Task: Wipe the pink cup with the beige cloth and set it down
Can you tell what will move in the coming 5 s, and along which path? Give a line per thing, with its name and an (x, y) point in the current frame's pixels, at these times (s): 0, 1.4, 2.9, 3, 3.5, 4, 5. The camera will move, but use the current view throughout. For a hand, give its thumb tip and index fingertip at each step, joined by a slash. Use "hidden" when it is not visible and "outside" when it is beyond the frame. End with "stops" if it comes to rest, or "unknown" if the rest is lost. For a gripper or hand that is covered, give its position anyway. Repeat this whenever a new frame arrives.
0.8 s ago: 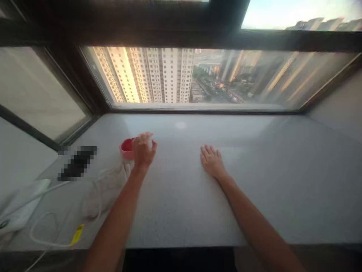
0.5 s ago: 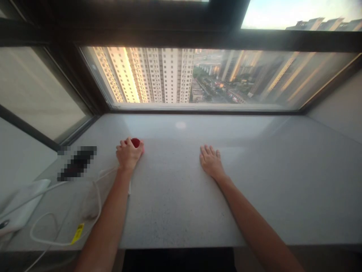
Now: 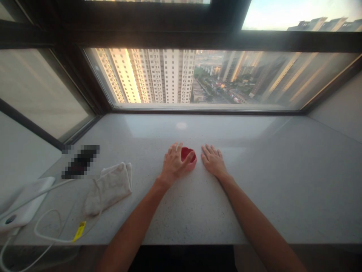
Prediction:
pink cup: (187, 159) (185, 160) (185, 160) (185, 160) (185, 160) (187, 162) (192, 168)
beige cloth: (110, 189) (110, 189) (188, 224) (188, 228) (194, 147) (184, 157) hidden
left hand: (191, 153)/(182, 143) (163, 150)/(160, 143) (164, 150)/(161, 143) (165, 150)/(161, 143) (165, 150)/(161, 143) (165, 151)/(162, 143) (197, 179)/(199, 164)

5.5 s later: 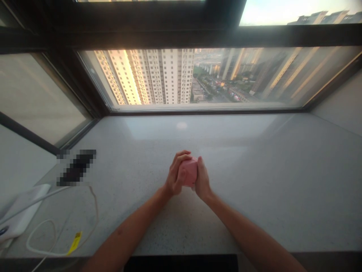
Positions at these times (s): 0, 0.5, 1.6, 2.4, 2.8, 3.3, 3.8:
left hand: (184, 171)/(191, 159) (181, 161)/(191, 158) (183, 161)/(192, 159) (197, 184)/(196, 165) (192, 178)/(193, 161) (184, 167)/(192, 158) (192, 176)/(192, 160)
right hand: (200, 156)/(189, 165) (198, 160)/(189, 168) (198, 159)/(190, 168) (202, 155)/(194, 168) stops

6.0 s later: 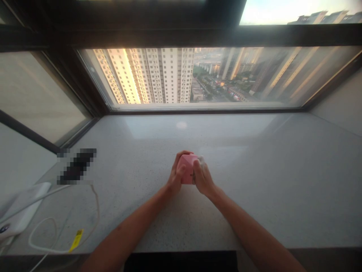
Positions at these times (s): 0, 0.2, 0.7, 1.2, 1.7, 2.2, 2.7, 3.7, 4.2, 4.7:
left hand: (183, 166)/(188, 153) (196, 182)/(193, 161) (184, 163)/(189, 154) (186, 165)/(192, 155) (185, 162)/(191, 154) (196, 177)/(194, 159) (187, 168)/(187, 148) (194, 169)/(194, 153) (187, 165)/(191, 153) (190, 166)/(192, 154)
right hand: (195, 158)/(190, 166) (203, 151)/(191, 164) (196, 157)/(190, 164) (200, 156)/(192, 166) (199, 155)/(191, 165) (204, 150)/(193, 163) (198, 152)/(192, 163) (202, 151)/(194, 162) (198, 158)/(191, 165) (200, 159)/(193, 167)

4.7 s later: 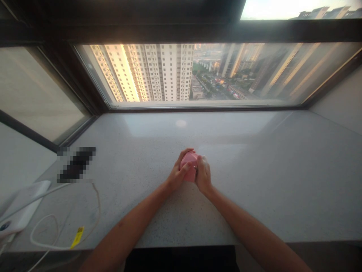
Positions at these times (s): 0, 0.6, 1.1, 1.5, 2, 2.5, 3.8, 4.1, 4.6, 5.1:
pink cup: (189, 166) (189, 166) (189, 166) (189, 166) (190, 165) (188, 171) (189, 174) (188, 177) (187, 177) (185, 174)
beige cloth: (204, 161) (203, 160) (203, 159) (203, 159) (204, 158) hidden (198, 162) (198, 164) (197, 166) (196, 170)
left hand: (190, 163)/(192, 151) (190, 163)/(192, 151) (190, 162)/(192, 151) (190, 162)/(192, 151) (193, 175)/(188, 147) (187, 188)/(192, 172) (190, 190)/(192, 171) (190, 194)/(189, 170) (191, 196)/(188, 163) (190, 194)/(187, 159)
right hand: (200, 156)/(193, 164) (200, 155)/(192, 163) (199, 155)/(193, 162) (199, 155)/(192, 162) (199, 151)/(195, 161) (196, 152)/(190, 165) (194, 160)/(194, 168) (194, 163)/(189, 169) (187, 165)/(183, 170) (181, 177)/(187, 181)

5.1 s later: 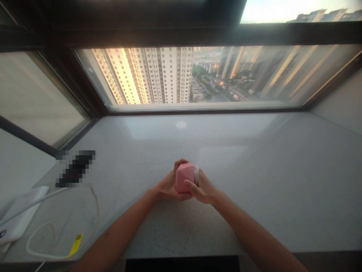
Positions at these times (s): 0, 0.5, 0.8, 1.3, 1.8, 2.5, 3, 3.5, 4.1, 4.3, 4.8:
pink cup: (186, 178) (191, 176) (188, 179) (188, 175) (186, 178) (190, 177) (192, 176) (187, 174) (187, 173) (191, 173) (186, 172)
beige cloth: (197, 175) (198, 174) (198, 173) (199, 173) (197, 176) (200, 169) (202, 186) (198, 171) (197, 174) (201, 168) (196, 172)
left hand: (191, 199)/(188, 163) (193, 202)/(188, 162) (193, 201)/(190, 166) (193, 199)/(186, 157) (191, 200)/(190, 163) (193, 197)/(190, 161) (193, 198)/(190, 162) (191, 194)/(185, 154) (191, 190)/(188, 156) (192, 196)/(187, 156) (190, 191)/(187, 155)
right hand: (181, 182)/(188, 186) (192, 161)/(187, 171) (191, 167)/(183, 173) (185, 173)/(186, 178) (180, 184)/(186, 184) (190, 167)/(186, 172) (193, 160)/(187, 167) (185, 170)/(185, 174) (180, 177)/(186, 179) (188, 164)/(185, 167) (180, 174)/(183, 177)

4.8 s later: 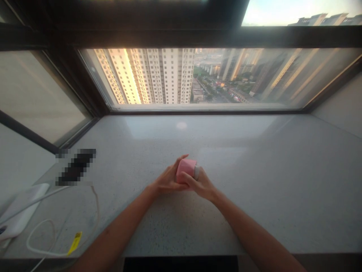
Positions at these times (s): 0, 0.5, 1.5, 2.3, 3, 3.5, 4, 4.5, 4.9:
beige cloth: (196, 172) (198, 174) (202, 185) (196, 171) (196, 170) (197, 170) (228, 158) (194, 161) (193, 162)
left hand: (190, 191)/(187, 155) (192, 196)/(187, 157) (193, 195)/(192, 163) (190, 185)/(188, 157) (191, 189)/(187, 156) (190, 186)/(189, 157) (173, 160)/(192, 161) (183, 168)/(187, 164) (180, 162)/(184, 168)
right hand: (181, 174)/(183, 177) (182, 174)/(184, 175) (194, 157)/(187, 166) (182, 172)/(182, 172) (179, 175)/(183, 176) (182, 173)/(182, 174) (227, 155)/(216, 152) (187, 172)/(184, 159) (184, 169)/(185, 154)

